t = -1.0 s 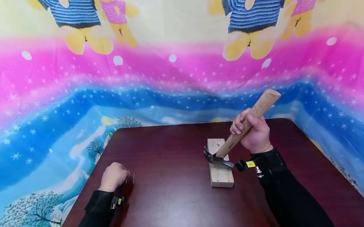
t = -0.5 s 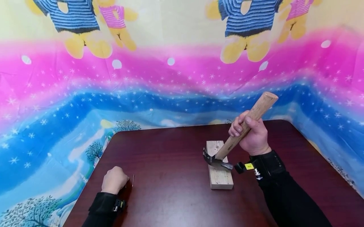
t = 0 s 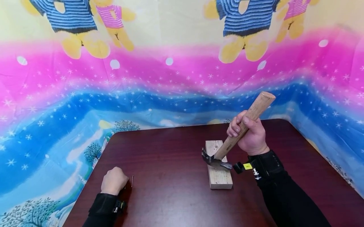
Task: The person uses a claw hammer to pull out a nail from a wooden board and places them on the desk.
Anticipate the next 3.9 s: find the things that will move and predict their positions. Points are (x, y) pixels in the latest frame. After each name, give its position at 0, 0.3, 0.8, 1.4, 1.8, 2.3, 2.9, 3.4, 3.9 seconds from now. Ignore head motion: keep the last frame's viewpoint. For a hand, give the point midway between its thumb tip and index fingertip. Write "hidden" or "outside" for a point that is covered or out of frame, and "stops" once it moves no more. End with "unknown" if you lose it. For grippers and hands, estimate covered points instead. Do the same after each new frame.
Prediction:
claw hammer with wooden handle: (235, 136) (235, 135) (231, 135) (223, 122) (214, 126) (211, 130) (193, 132) (180, 143) hidden
left hand: (122, 182) (124, 180) (139, 164) (180, 145) (207, 136) (212, 142) (195, 142) (183, 151) unknown

